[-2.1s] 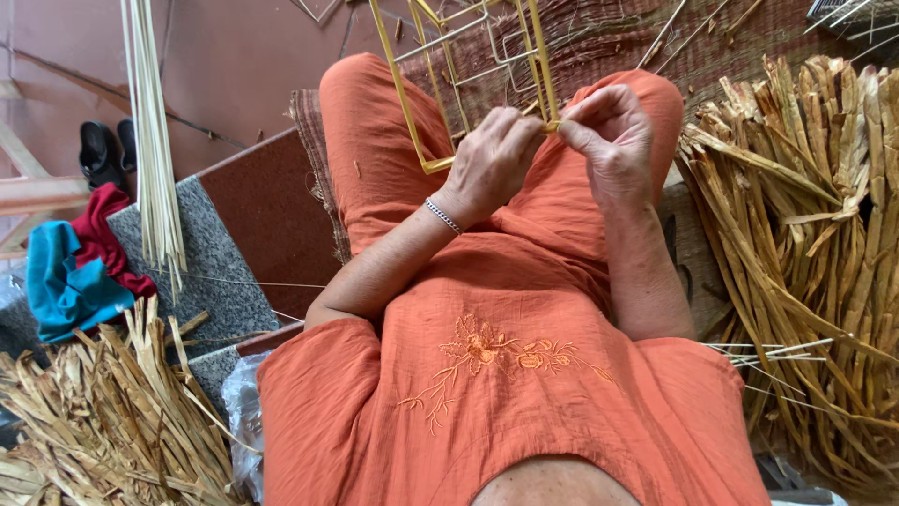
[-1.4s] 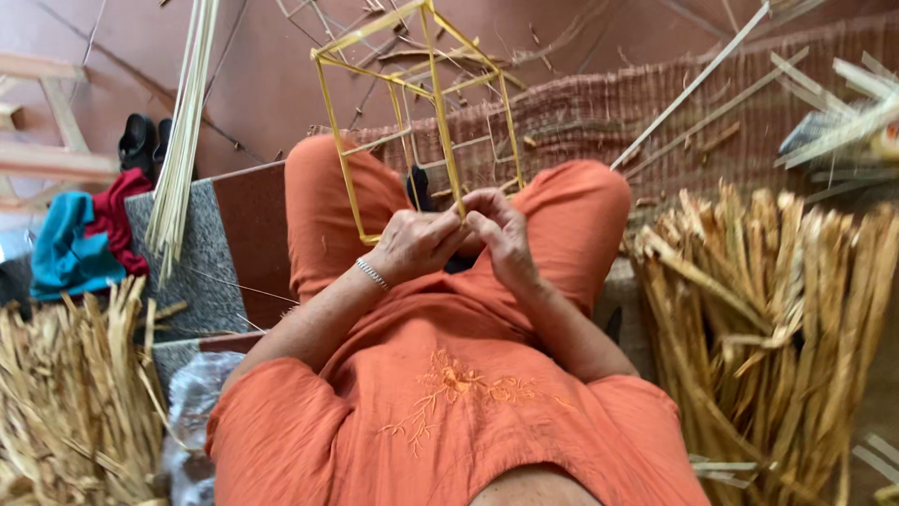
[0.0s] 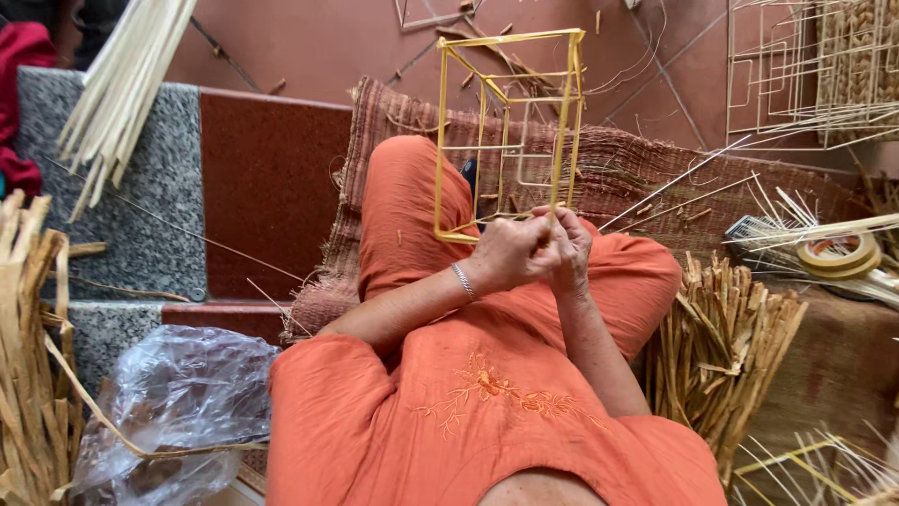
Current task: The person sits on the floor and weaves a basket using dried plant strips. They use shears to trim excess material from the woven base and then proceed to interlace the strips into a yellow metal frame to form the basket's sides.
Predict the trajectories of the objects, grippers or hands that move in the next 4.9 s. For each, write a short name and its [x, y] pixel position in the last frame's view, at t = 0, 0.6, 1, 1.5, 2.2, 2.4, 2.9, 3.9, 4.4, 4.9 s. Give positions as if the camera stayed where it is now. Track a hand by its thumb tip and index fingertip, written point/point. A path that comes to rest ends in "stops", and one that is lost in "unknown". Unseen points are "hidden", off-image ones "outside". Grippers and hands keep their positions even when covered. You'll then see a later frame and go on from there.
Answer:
yellow metal basket frame: [508, 134] [586, 189] [579, 176] [579, 165] [593, 170] [610, 191] [607, 203] [597, 199] [605, 200] [603, 204]
left hand: [555, 247]/[545, 236] [436, 196]/[444, 198] [423, 150]/[442, 149] [443, 113]/[446, 86] [599, 172]/[598, 166] [583, 166]/[587, 169] [601, 182]/[601, 183] [567, 191]/[568, 193] [577, 179]/[589, 147] [570, 196]/[565, 201]
right hand: [555, 219]/[542, 213] [720, 157]/[697, 152] [691, 182]/[680, 176] [676, 189]/[670, 180] [647, 219]/[643, 205] [663, 207]/[665, 207] [630, 217]/[637, 224] [633, 237]/[654, 225] [640, 230]/[633, 230] [705, 202]/[700, 206]

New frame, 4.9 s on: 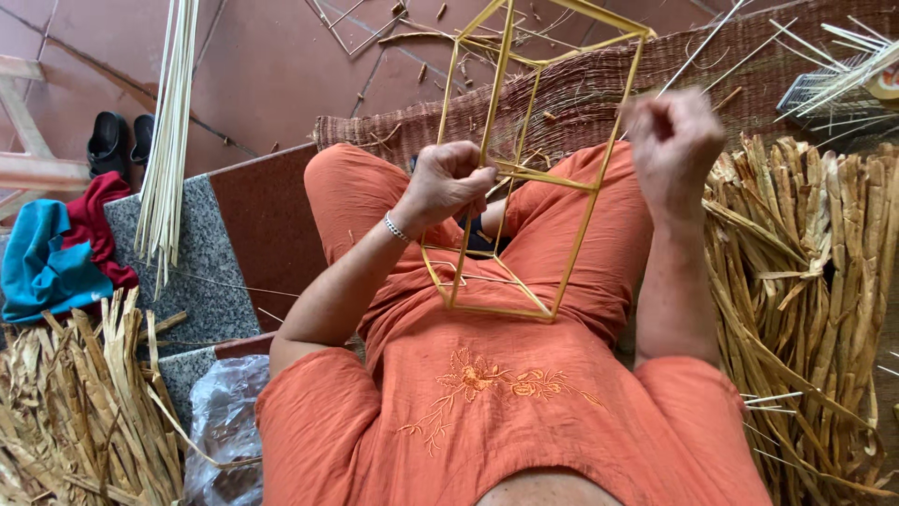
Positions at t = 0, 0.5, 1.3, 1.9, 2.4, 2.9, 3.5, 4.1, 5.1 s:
yellow metal basket frame: [531, 157] [526, 161] [521, 162] [536, 158] [549, 134] [553, 46] [492, 68] [481, 102] [482, 97]
left hand: [493, 167]/[493, 173] [499, 182]/[507, 180] [501, 185]/[512, 180] [503, 174]/[492, 181] [515, 181]/[507, 186] [462, 142]/[463, 136] [511, 137]/[506, 129] [490, 124]/[494, 115] [492, 143]/[480, 157]
right hand: [641, 101]/[639, 107] [628, 26]/[631, 29] [555, 5]/[557, 11] [618, 30]/[624, 29] outside/[669, 2] [650, 35]/[622, 39] [530, 148]/[524, 137] [519, 103]/[516, 93] [595, 50]/[596, 52]

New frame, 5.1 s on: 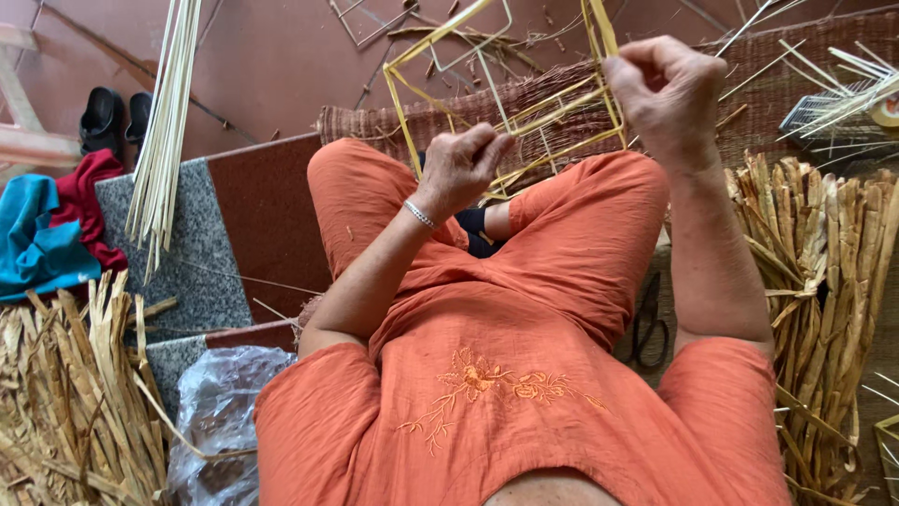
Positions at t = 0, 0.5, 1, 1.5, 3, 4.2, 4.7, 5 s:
yellow metal basket frame: [506, 91] [513, 85] [501, 94] [482, 83] [466, 87] [485, 92] [509, 140] [501, 127]
left hand: [511, 139]/[497, 153] [530, 159]/[513, 168] [477, 108]/[471, 124] [433, 62]/[436, 90] [390, 28]/[400, 48] [353, 31]/[356, 40] [524, 118]/[520, 102] [527, 121]/[513, 126]
right hand: [625, 52]/[624, 55] [614, 50]/[634, 67] outside/[630, 26] [564, 36]/[558, 51] [490, 162]/[486, 158] [532, 125]/[535, 128] [555, 112]/[563, 117] [576, 110]/[586, 110]

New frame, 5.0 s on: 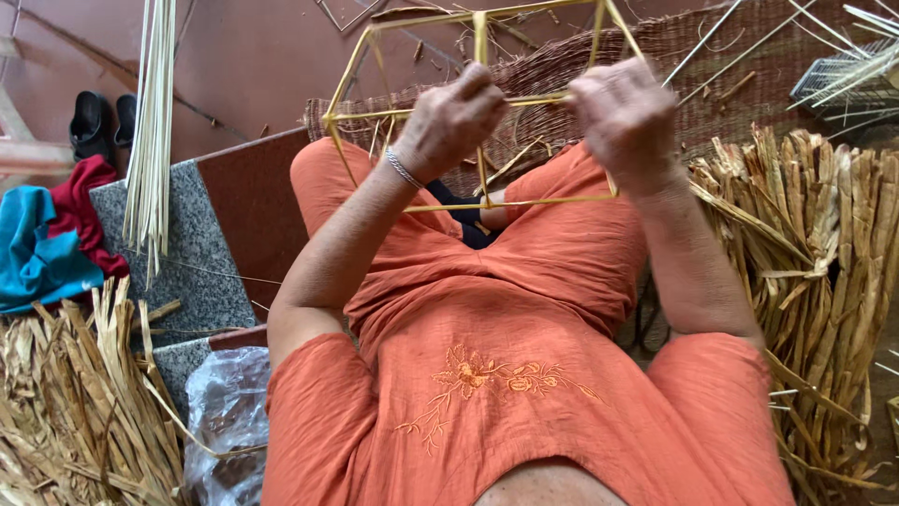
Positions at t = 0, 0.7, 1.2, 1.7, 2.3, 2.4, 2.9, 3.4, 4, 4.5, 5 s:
yellow metal basket frame: [485, 105] [510, 112] [509, 113] [496, 117] [494, 117] [495, 117] [485, 123] [501, 125] [522, 91] [526, 79] [532, 108]
left hand: [512, 97]/[498, 103] [505, 113]/[493, 110] [541, 132]/[557, 98] [603, 131]/[616, 100] [619, 128]/[618, 122] [620, 129]/[617, 124] [617, 120]/[609, 114] [545, 92]/[540, 81] [493, 159]/[498, 144] [505, 110]/[498, 114] [452, 53]/[458, 55]
right hand: [561, 81]/[571, 80] [675, 92]/[665, 91] [657, 103]/[665, 99] [645, 117]/[638, 107] [641, 153]/[616, 160] [646, 155]/[620, 169] [612, 168]/[603, 179] [637, 162]/[614, 170] [717, 70]/[679, 81] [752, 38]/[724, 16] [794, 89]/[794, 52]

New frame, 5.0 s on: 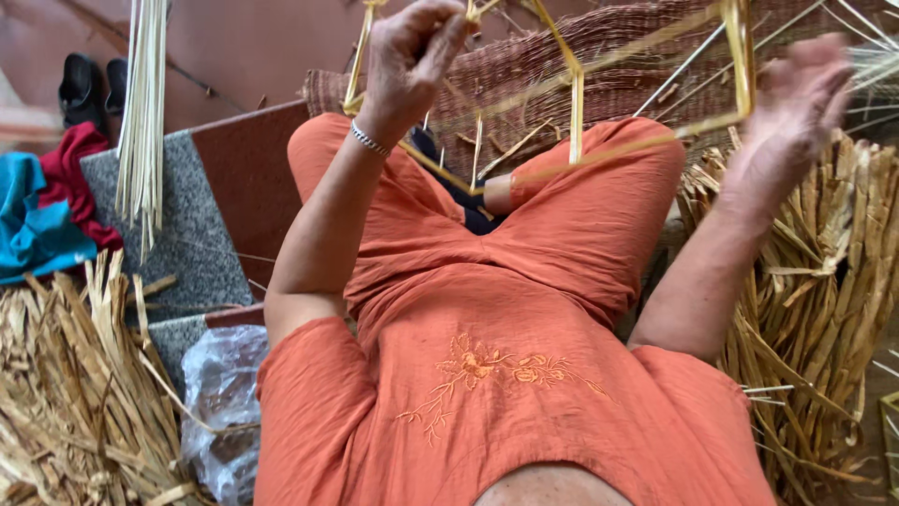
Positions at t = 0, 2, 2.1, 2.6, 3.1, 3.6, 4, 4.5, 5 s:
yellow metal basket frame: [548, 82] [546, 101] [549, 102] [534, 92] [537, 90] [531, 85] [539, 83] [523, 77] [523, 79]
left hand: [465, 19]/[471, 21] [523, 65]/[517, 61] [521, 60]/[516, 56] [515, 51]/[511, 51] [505, 66]/[527, 59] [499, 51]/[526, 36] [530, 53]/[528, 54] [520, 23]/[524, 37] [526, 21]/[531, 38]
right hand: [833, 68]/[835, 27] [637, 6]/[636, 7] [638, 14]/[639, 11] [523, 89]/[527, 81] [525, 92]/[530, 98] [528, 126]/[539, 138] [528, 119]/[539, 131] [524, 126]/[532, 106] [516, 136]/[529, 125]

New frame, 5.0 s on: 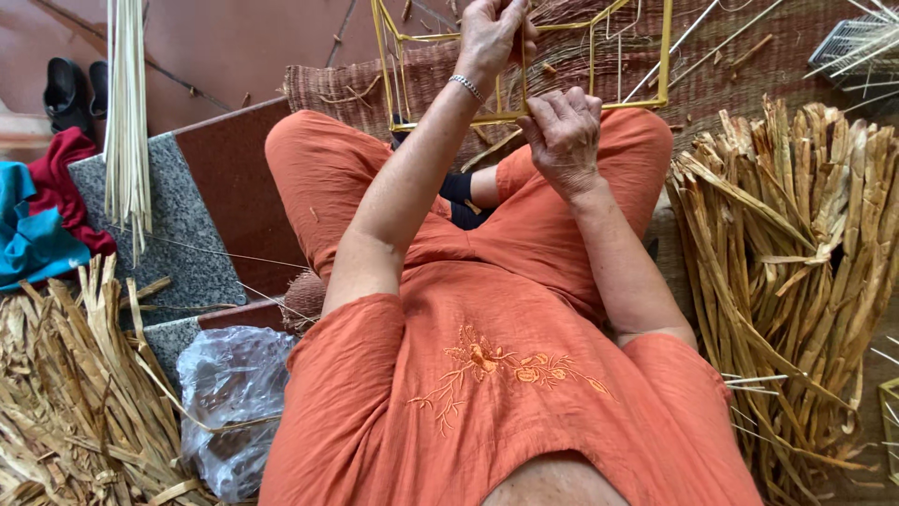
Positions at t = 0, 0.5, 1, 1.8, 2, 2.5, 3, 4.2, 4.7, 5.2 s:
yellow metal basket frame: [523, 56] [523, 46] [509, 51] [512, 53] [510, 52] [512, 53] [513, 55] [538, 45] [497, 59] [481, 101]
left hand: outside/[529, 13] [529, 86]/[511, 97] [513, 94]/[502, 99] [516, 99]/[503, 111] [520, 97]/[504, 106] [520, 99]/[501, 115] [520, 109]/[507, 117] [526, 117]/[515, 122] outside outside
right hand: [516, 116]/[529, 105] [520, 97]/[533, 100] [656, 59]/[656, 67] outside/[656, 13] [656, 37]/[653, 56] [648, 86]/[646, 87] [658, 81]/[654, 91] [673, 53]/[679, 56] [671, 102]/[664, 93] [664, 184]/[641, 199]

